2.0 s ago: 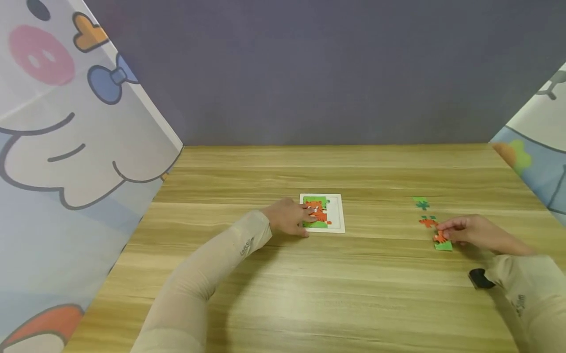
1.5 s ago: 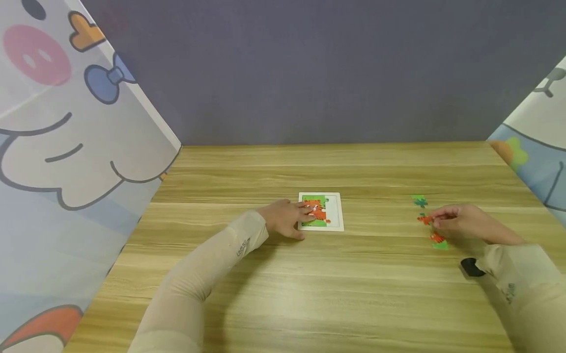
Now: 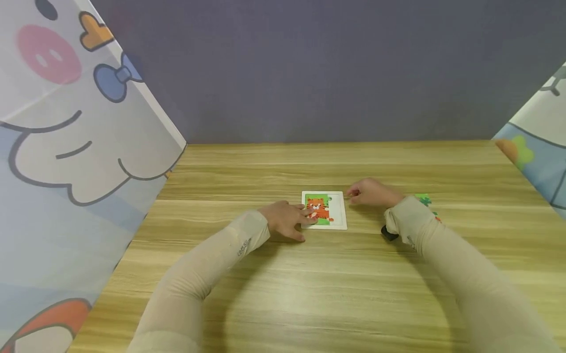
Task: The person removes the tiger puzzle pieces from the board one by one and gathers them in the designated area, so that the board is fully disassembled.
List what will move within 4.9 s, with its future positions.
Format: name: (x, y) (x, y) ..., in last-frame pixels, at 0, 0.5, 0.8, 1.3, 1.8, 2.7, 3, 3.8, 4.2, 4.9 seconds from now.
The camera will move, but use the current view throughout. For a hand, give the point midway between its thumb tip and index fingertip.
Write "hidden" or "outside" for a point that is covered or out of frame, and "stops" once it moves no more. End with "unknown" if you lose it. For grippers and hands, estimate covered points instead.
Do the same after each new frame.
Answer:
green puzzle edge piece with orange tiger ear: (323, 197) (323, 197) (323, 197) (322, 197) (322, 197) (323, 195) (329, 196) (351, 195) (363, 195) (385, 193)
right hand: (349, 201) (334, 200) (331, 202) (329, 202) (327, 201) (329, 198) (337, 195) (362, 193) (374, 194) (400, 191)

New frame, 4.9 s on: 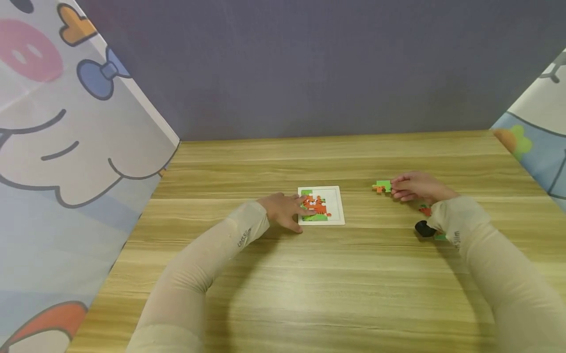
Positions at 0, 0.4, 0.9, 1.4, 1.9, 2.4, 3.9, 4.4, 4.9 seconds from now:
green puzzle edge piece with orange tiger ear: (383, 186) (391, 182) (394, 187) (394, 190) stops
right hand: (398, 184) (405, 182) (407, 186) (405, 191) (409, 188) (394, 172) (322, 203) stops

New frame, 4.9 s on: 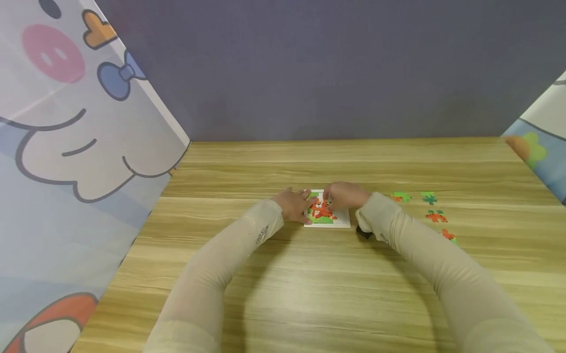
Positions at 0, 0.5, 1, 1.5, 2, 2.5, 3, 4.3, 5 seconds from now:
orange puzzle piece with tiger face: (326, 206) (326, 204) (327, 205) (328, 205) (328, 206) (349, 205) (381, 207) (408, 212) (409, 215)
right hand: (327, 207) (327, 202) (331, 200) (331, 204) (332, 200) (353, 199) (386, 198) (416, 206) (416, 209)

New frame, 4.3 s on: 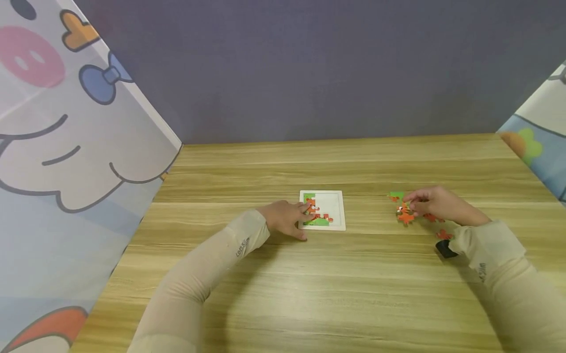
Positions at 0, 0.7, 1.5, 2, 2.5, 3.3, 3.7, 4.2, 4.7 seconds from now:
puzzle edge piece with tiger body and grass: (323, 221) (323, 221) (323, 221) (323, 221) (322, 221) (321, 221) (325, 222) (342, 223) (359, 225)
right hand: (413, 206) (413, 209) (376, 211) (338, 220) (329, 223) (329, 225) (332, 223) (348, 222) (366, 223)

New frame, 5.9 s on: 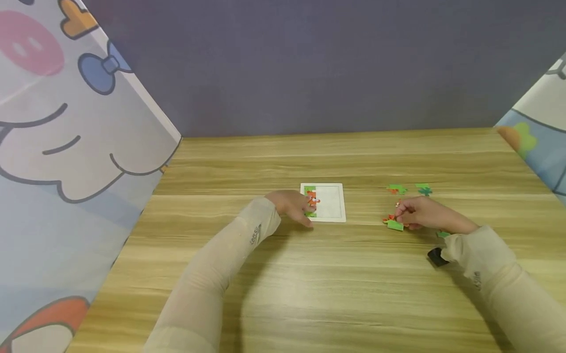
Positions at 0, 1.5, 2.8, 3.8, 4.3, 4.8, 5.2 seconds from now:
puzzle edge piece with tiger body and grass: (394, 224) (412, 229) hidden hidden hidden hidden hidden
left hand: (315, 220) (315, 220) (309, 226) (309, 231) unknown
right hand: (403, 223) (424, 226) (360, 191) (320, 196) (317, 198) stops

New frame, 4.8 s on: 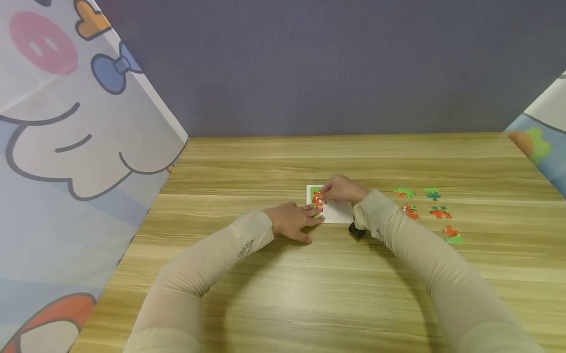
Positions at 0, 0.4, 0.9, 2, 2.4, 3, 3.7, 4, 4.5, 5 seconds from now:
green puzzle corner piece with orange tiger ear: (317, 192) (317, 190) (316, 190) (328, 186) (337, 184) (359, 184) (376, 184) (378, 186) (379, 189) (379, 190)
right hand: (323, 198) (321, 196) (319, 195) (331, 185) (341, 183) (364, 181) (382, 182) (384, 184) (387, 187) (387, 188)

